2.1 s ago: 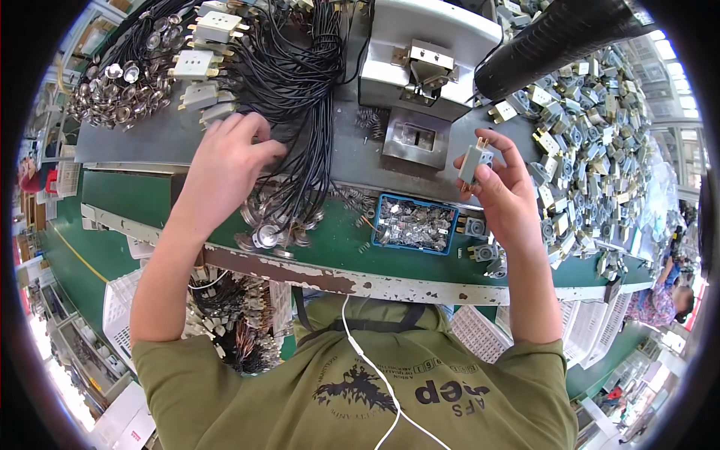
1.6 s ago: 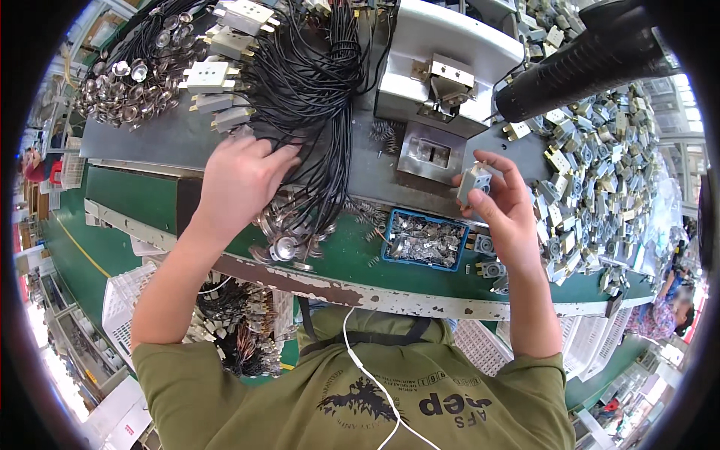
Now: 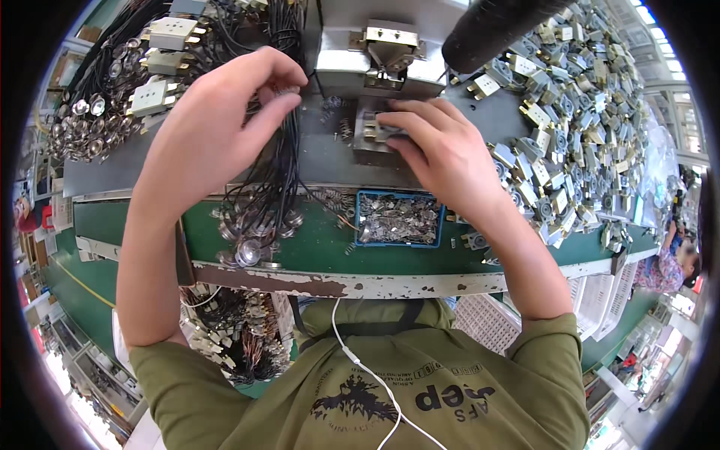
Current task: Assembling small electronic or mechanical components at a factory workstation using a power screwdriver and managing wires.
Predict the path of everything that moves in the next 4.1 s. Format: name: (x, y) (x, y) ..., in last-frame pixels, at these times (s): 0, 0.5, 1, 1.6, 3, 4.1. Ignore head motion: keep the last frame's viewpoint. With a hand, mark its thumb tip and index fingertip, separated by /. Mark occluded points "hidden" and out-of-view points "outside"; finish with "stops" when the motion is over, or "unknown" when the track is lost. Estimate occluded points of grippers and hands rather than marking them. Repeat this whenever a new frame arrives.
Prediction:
round metal capsule with black wire: hidden hidden hidden (277, 278) (380, 201) (410, 198)
bundle of black wires with metal capsules: (281, 163) (281, 163) (223, 134) (234, 154) (258, 207) (258, 207)
left hand: (286, 101)/(290, 82) (292, 183)/(251, 172) (203, 157)/(194, 159) (223, 172)/(201, 173) (295, 183)/(288, 170) (384, 129)/(382, 118)
right hand: (394, 142)/(388, 118) (392, 154)/(377, 127) (283, 174)/(277, 147) (276, 177)/(288, 198) (385, 213)/(359, 179) (401, 208)/(397, 183)

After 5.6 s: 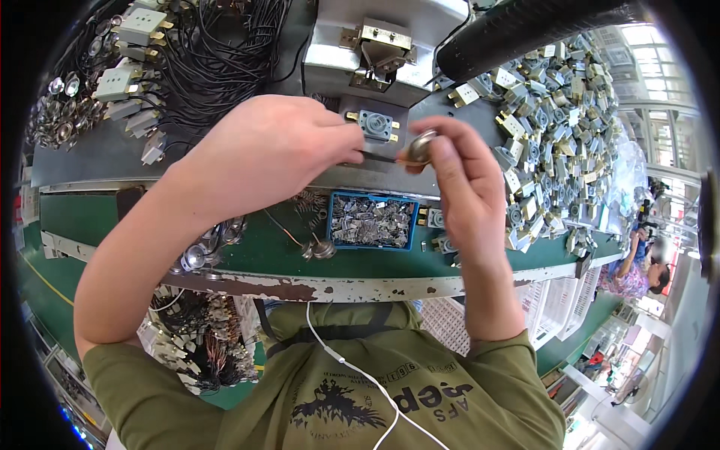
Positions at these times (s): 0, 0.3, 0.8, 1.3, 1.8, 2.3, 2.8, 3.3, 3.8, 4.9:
black power screwdriver: (529, 27) (529, 27) (529, 27) (529, 27) (543, 66) (568, 80) (551, 18) outside (422, 4) (531, 51)
round metal capsule with black wire: (420, 148) (406, 161) (373, 198) (377, 125) (373, 124) (381, 119) (375, 124) stops
left hand: (347, 166)/(349, 153) (351, 174)/(344, 160) (336, 209)/(366, 181) (352, 136)/(380, 111) (348, 135)/(377, 107) (361, 127)/(380, 98) (353, 139)/(369, 111) (355, 140)/(370, 114) (355, 138)/(373, 109) (355, 136)/(368, 109)
right hand: (451, 141)/(421, 120) (396, 185)/(388, 148) (398, 172)/(402, 125) (576, 125)/(599, 86) (610, 47)/(627, 35) (616, 64)/(621, 55) outside outside unknown

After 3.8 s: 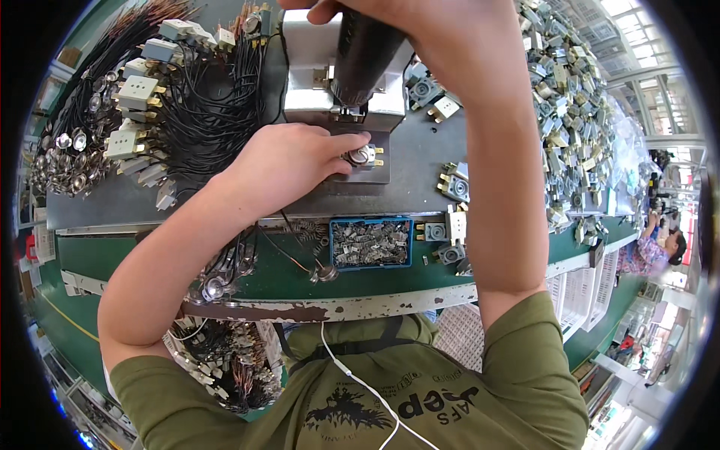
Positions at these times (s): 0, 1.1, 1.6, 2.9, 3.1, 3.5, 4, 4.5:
black power screwdriver: (369, 45) (486, 62) (471, 92) (485, 13) (481, 5) (463, 1) outside (502, 67)
left hand: (343, 171)/(357, 141) (343, 169)/(351, 142) (352, 178)/(360, 149) (366, 251)/(378, 241) (365, 249)/(379, 240) (356, 237)/(373, 229) (352, 195)/(359, 187) (333, 173)/(330, 165)
right hand: outside (377, 37)/(405, 22) (374, 82)/(484, 2) outside outside outside outside (361, 26)/outside

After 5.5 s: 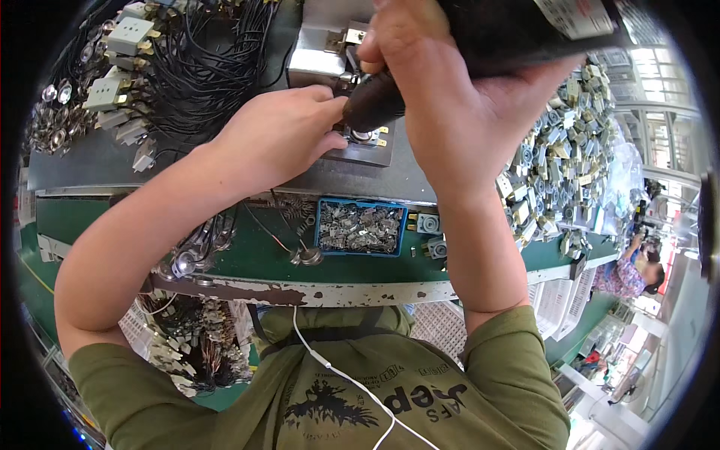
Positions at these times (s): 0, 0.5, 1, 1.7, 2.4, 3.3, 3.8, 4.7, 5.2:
grey switch housing with brass terminals: (366, 135) (366, 135) (354, 136) (171, 24) hidden hidden hidden hidden hidden
grey switch housing with brass terminals: hidden hidden hidden (463, 103) (411, 161) (368, 133) stops
black power screwdriver: (489, 39) (487, 36) (485, 54) (399, 31) stops
round metal capsule with black wire: (361, 133) (369, 133) (351, 134) (175, 15) hidden hidden hidden hidden hidden
round metal capsule with black wire: (312, 256) (312, 256) (312, 256) (312, 256) (312, 256) (299, 227) (414, 202) (436, 180) (385, 171)
left hand: (337, 140)/(333, 114) (344, 135)/(340, 114) (342, 143)/(343, 118) (227, 26)/outside (283, 125)/(284, 120) (272, 86)/(295, 66) (293, 101)/(304, 89) (355, 180)/(368, 151) (329, 166)/(325, 157)
right hand: (333, 15)/outside (318, 32)/outside outside (480, 118)/(461, 94) (404, 174)/(415, 155) (301, 223)/(294, 190) (388, 195)/(379, 179) (413, 194)/(426, 157) (393, 161)/(378, 150)

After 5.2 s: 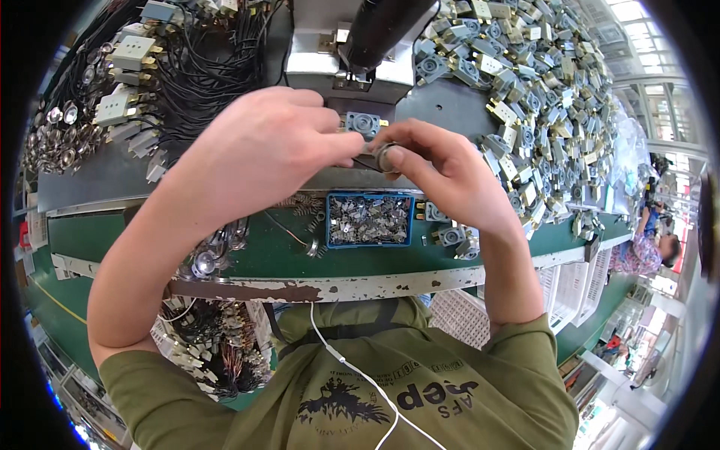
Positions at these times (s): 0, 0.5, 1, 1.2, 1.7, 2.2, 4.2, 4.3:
black power screwdriver: (385, 27) (385, 27) (385, 27) (385, 27) (387, 20) (520, 15) (510, 55) (510, 52)
round metal capsule with black wire: (386, 159) (387, 173) (390, 108) (369, 113) (367, 122) stops
left hand: (332, 160)/(328, 150) (352, 176)/(341, 151) (345, 119)/(385, 87) (338, 131)/(353, 109) (349, 132)/(363, 106) (353, 141)/(355, 118) stops
right hand: (393, 150)/(378, 141) (387, 180)/(373, 152) (501, 69)/(501, 28) (523, 36)/(535, 10) outside outside (425, 27)/(437, 14) (422, 27)/(435, 11)

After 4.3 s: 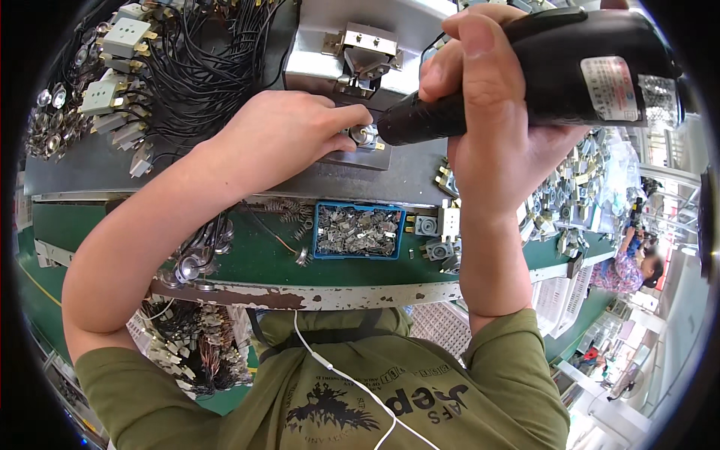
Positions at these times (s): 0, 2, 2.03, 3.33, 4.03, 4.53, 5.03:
black power screwdriver: (529, 79) outside outside (451, 22) (455, 23) (459, 31) (507, 40)
left hand: (347, 146)/(354, 121) (339, 218)/(348, 210) (337, 213)/(346, 206) (332, 140)/(328, 128) (333, 140)/(327, 119) (341, 136)/(332, 113) (342, 159)/(363, 131)

